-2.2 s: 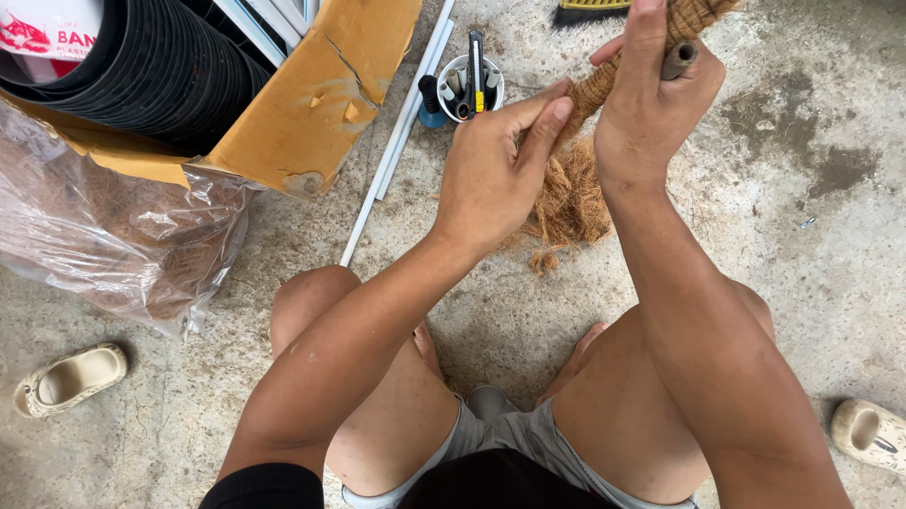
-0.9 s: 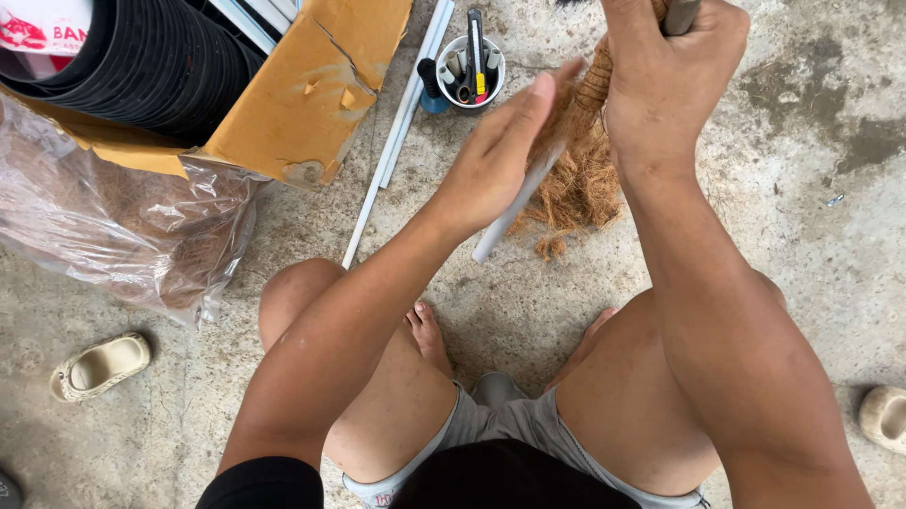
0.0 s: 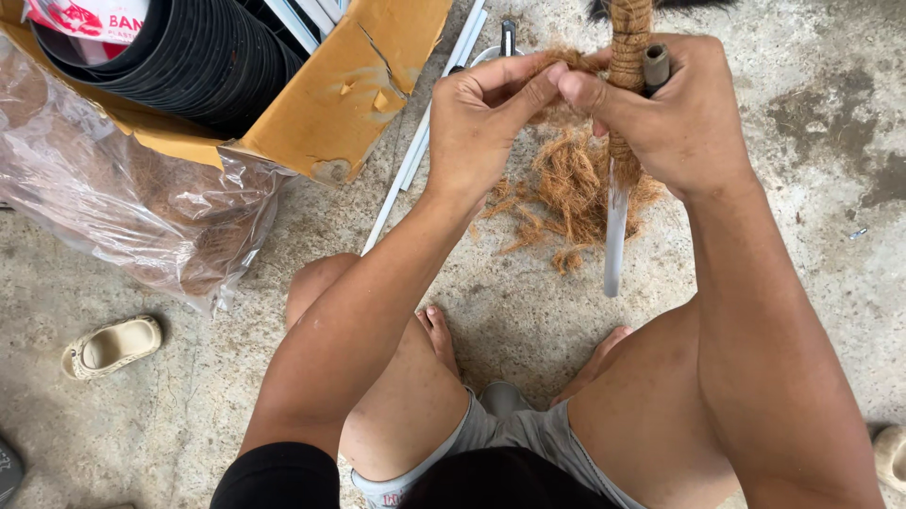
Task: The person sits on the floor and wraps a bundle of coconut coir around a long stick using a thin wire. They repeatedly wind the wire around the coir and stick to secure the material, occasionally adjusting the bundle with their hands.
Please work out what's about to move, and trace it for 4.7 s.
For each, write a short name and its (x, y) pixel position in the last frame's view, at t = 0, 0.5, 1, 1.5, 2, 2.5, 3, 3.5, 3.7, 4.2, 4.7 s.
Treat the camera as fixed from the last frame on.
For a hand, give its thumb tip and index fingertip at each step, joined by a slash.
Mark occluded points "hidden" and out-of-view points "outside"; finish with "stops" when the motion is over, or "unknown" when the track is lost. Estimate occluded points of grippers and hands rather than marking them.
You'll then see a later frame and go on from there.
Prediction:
coir-wrapped white stick: (630, 42) (674, 43) (689, 45) (682, 48) (671, 26) (746, 64) (699, 36) (689, 49) (694, 46) (730, 38) (695, 34)
wire spool on cardboard tube: (655, 68) (707, 59) (724, 62) (716, 65) (698, 44) (846, 9) (768, 23) (776, 21) (789, 19) (846, 17) outside
small tuft of coconut coir: (572, 62) (589, 83) (589, 93) (582, 103) (572, 104) (547, 93) (626, 114) (616, 117) hidden hidden hidden
left hand: (557, 77)/(559, 57) (564, 77)/(566, 64) (579, 100)/(587, 68) (577, 94)/(602, 67) (561, 90)/(578, 75) (541, 88)/(554, 71) (615, 122)/(624, 124) (612, 121)/(630, 99) (619, 123)/(631, 100) (670, 107)/(656, 96) (657, 116)/(629, 112)
right hand: (564, 81)/(576, 77) (609, 96)/(625, 83) (621, 106)/(640, 99) (615, 108)/(629, 82) (615, 58)/(603, 66) outside/(735, 15) outside/(675, 32) outside/(683, 42) outside/(696, 31) outside/(725, 29) outside/(706, 19)

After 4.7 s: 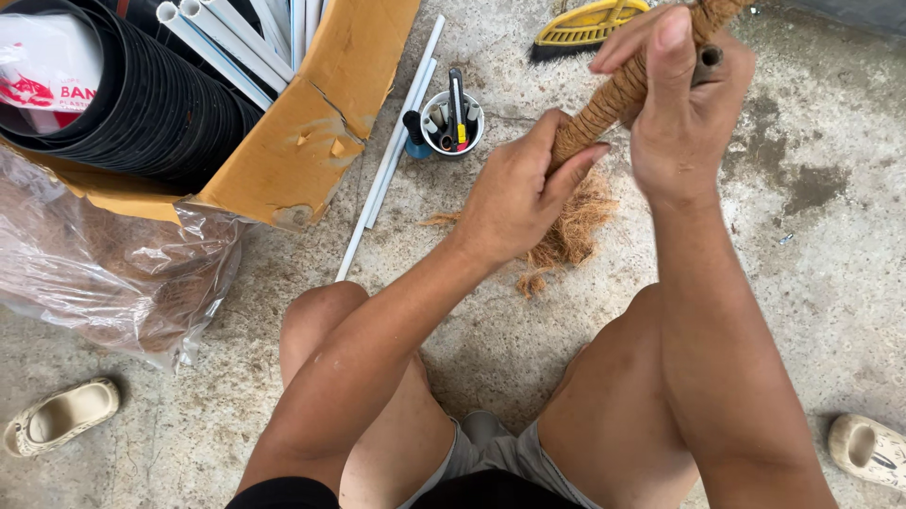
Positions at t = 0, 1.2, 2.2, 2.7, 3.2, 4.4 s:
coir-wrapped white stick: (623, 91) (478, 42) (615, 105) (561, 134) (632, 318) (647, 285)
wire spool on cardboard tube: (705, 64) (766, 96) (791, 122) (804, 135) hidden (614, 71)
left hand: (600, 159)/(575, 155) (486, 98)/(483, 133) (546, 193)/(526, 187) (525, 176)/(496, 165) (565, 317)/(545, 291) (563, 285)/(548, 258)
right hand: (672, 50)/(631, 77) (685, 95)/(728, 156) (832, 36)/(822, 54) (701, 139)/(746, 190) (591, 123)/(638, 117) (581, 111)/(651, 107)

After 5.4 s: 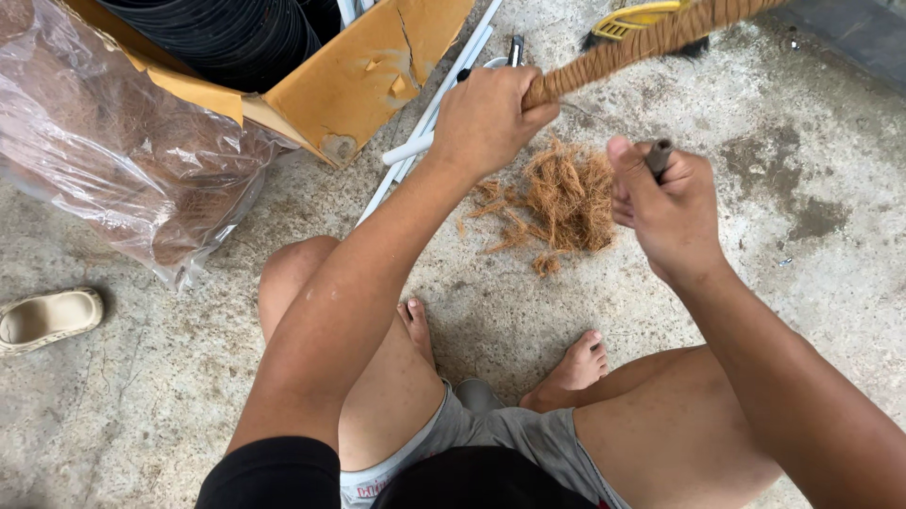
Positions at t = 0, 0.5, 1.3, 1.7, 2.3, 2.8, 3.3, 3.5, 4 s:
coir-wrapped white stick: (609, 59) (651, 111) (672, 133) (655, 86) (581, 47) (684, 205) (692, 231) (661, 91) (626, 74)
wire spool on cardboard tube: (657, 160) (548, 237) (659, 167) (680, 158) (654, 191) (658, 121) (672, 131) (693, 135) (669, 149)
left hand: (563, 111)/(530, 118) (581, 139)/(560, 140) (615, 181)/(592, 170) (597, 126)/(560, 113) (581, 85)/(559, 104) (617, 188)/(601, 179) (636, 241)/(609, 232) (637, 147)/(618, 123) (598, 122)/(575, 134)
right hand: (620, 147)/(633, 203) (556, 220)/(597, 229) (621, 162)/(635, 199) (640, 145)/(645, 205) (610, 170)/(609, 222) (648, 144)/(673, 142) (630, 146)/(677, 183) (647, 130)/(661, 183) (629, 135)/(627, 190)

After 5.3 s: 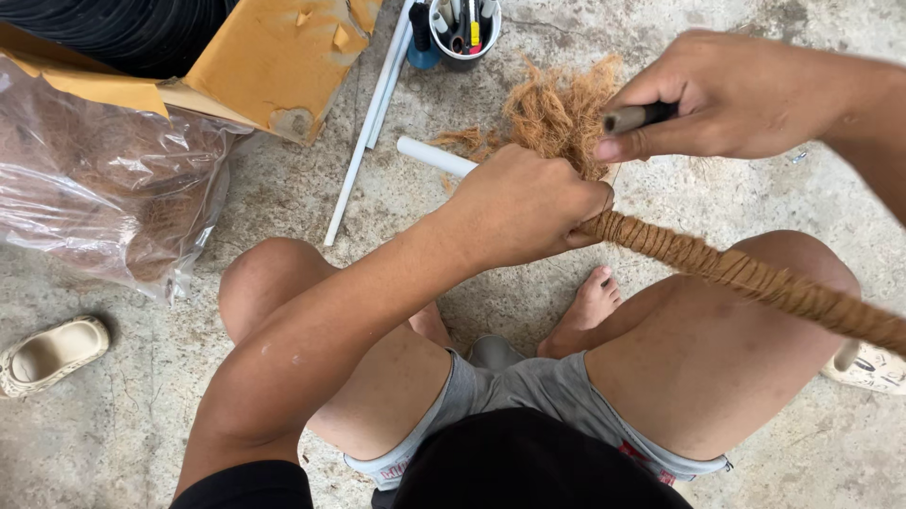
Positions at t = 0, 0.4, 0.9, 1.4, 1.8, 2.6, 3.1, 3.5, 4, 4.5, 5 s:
coir-wrapped white stick: (665, 246) (652, 74) (670, 245) (674, 236) (621, 39) (639, 11) (640, 13) (644, 23) (629, 20) outside (656, 67)
wire spool on cardboard tube: (640, 116) (643, 117) (617, 129) (609, 103) (635, 98) (676, 68) (683, 64) (686, 66) (681, 59) (703, 28) (522, 167)
left hand: (589, 234)/(567, 211) (595, 149)/(583, 131) (604, 259)/(582, 235) (603, 251)/(577, 237) (575, 125)/(558, 132) (583, 53)/(616, 102) (607, 110)/(621, 68) (612, 127)/(617, 97) (608, 106)/(590, 132) (595, 40)/(575, 73) (568, 106)/(551, 109)
right hand: (609, 155)/(650, 160) (603, 123)/(578, 120) (594, 173)/(616, 167) (567, 139)/(607, 154) (595, 104)/(590, 122) (610, 78)/(616, 101) (624, 82)/(619, 103) (620, 86)/(640, 116) (612, 75)/(620, 98) (646, 18)/(624, 86) (570, 138)/(578, 129)

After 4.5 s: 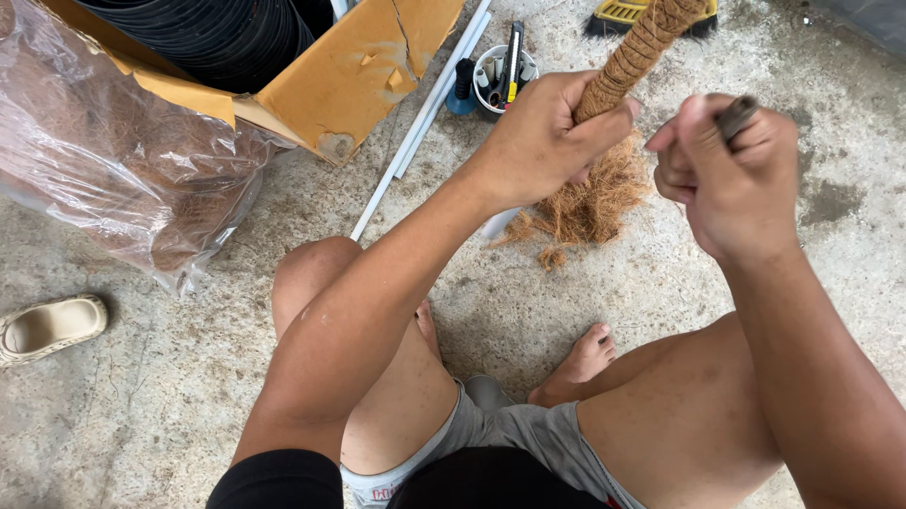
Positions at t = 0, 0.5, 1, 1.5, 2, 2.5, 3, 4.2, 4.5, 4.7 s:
coir-wrapped white stick: (630, 59) (680, 145) (688, 298) (682, 131) (678, 200) (629, 65) (689, 127) (676, 96) (685, 107) (684, 101)
wire spool on cardboard tube: (732, 120) (555, 214) (662, 197) (656, 168) (670, 145) (698, 169) (562, 212) (662, 147) (643, 144) (655, 138)
left hand: (635, 115)/(613, 140) (597, 166)/(581, 167) (620, 292)/(602, 269) (607, 186)/(585, 179) (613, 215)/(595, 208) (614, 134)/(589, 159) (613, 162)/(596, 148) (616, 147)/(587, 153) (610, 134)/(568, 141) (606, 128)/(580, 141)
right hand: (684, 105)/(657, 157) (603, 195)/(610, 188) (642, 225)/(677, 235) (627, 175)/(637, 203) (642, 151)/(650, 182) (659, 173)/(648, 188) (571, 220)/(598, 203) (637, 144)/(643, 167) (619, 140)/(626, 159) (629, 136)/(634, 155)

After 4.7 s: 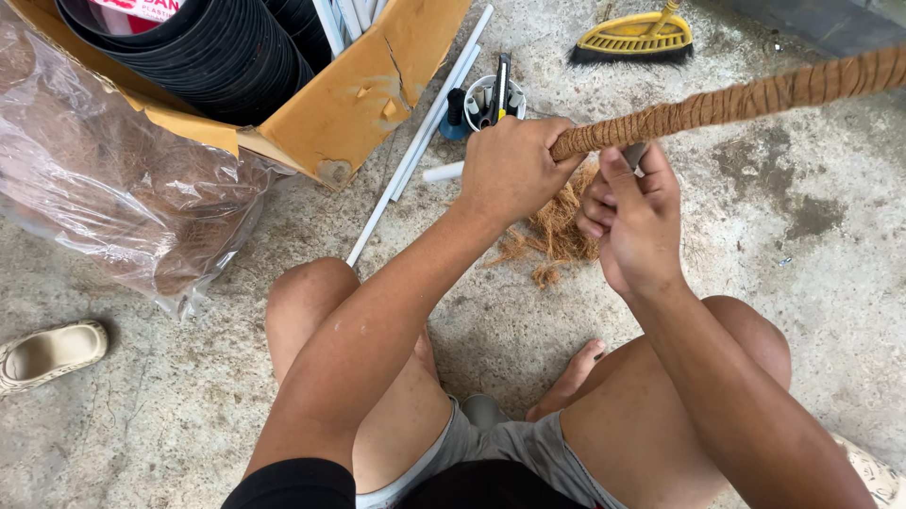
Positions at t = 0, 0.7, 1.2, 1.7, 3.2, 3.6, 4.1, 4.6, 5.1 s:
coir-wrapped white stick: (658, 120) (647, 95) (667, 275) (668, 181) (621, 73) (661, 229) (688, 249) (617, 93) (618, 90)
wire spool on cardboard tube: (633, 154) (568, 230) (657, 154) (663, 163) (564, 233) (624, 130) (649, 171) (632, 154) (634, 151)
left hand: (588, 146)/(565, 159) (573, 134)/(553, 137) (610, 248)/(590, 250) (628, 215)/(602, 226) (573, 118)/(554, 136) (601, 214)/(585, 223) (636, 255)/(602, 258) (589, 150)/(560, 174) (567, 155)/(563, 157)
right hand: (608, 152)/(615, 170) (531, 231)/(565, 241) (621, 174)/(682, 182) (630, 168)/(623, 186) (529, 230)/(559, 239) (591, 158)/(632, 146) (621, 171)/(642, 201) (605, 149)/(591, 148) (573, 144)/(580, 151)

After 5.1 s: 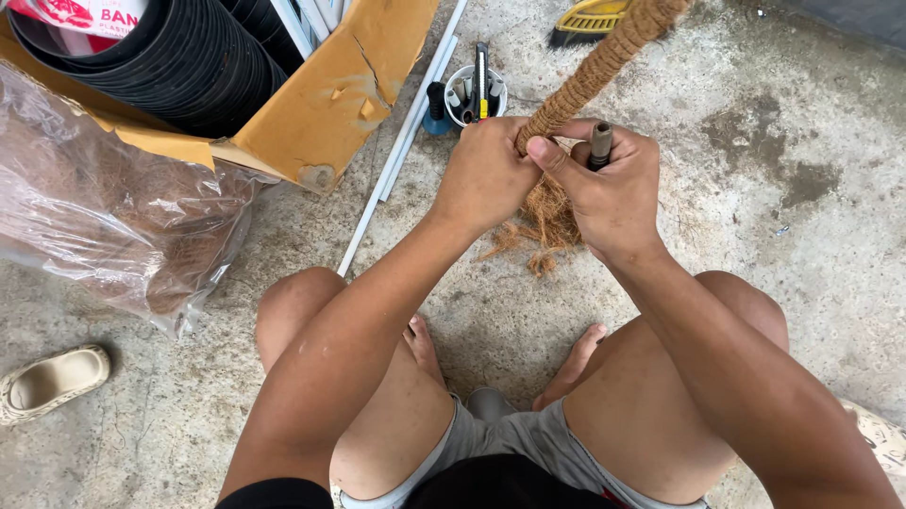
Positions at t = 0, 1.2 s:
coir-wrapped white stick: (580, 85) (754, 172)
wire spool on cardboard tube: (599, 146) (549, 211)
left hand: (536, 153)/(533, 155) (550, 186)/(543, 190)
right hand: (537, 143)/(547, 148) (581, 200)/(602, 203)

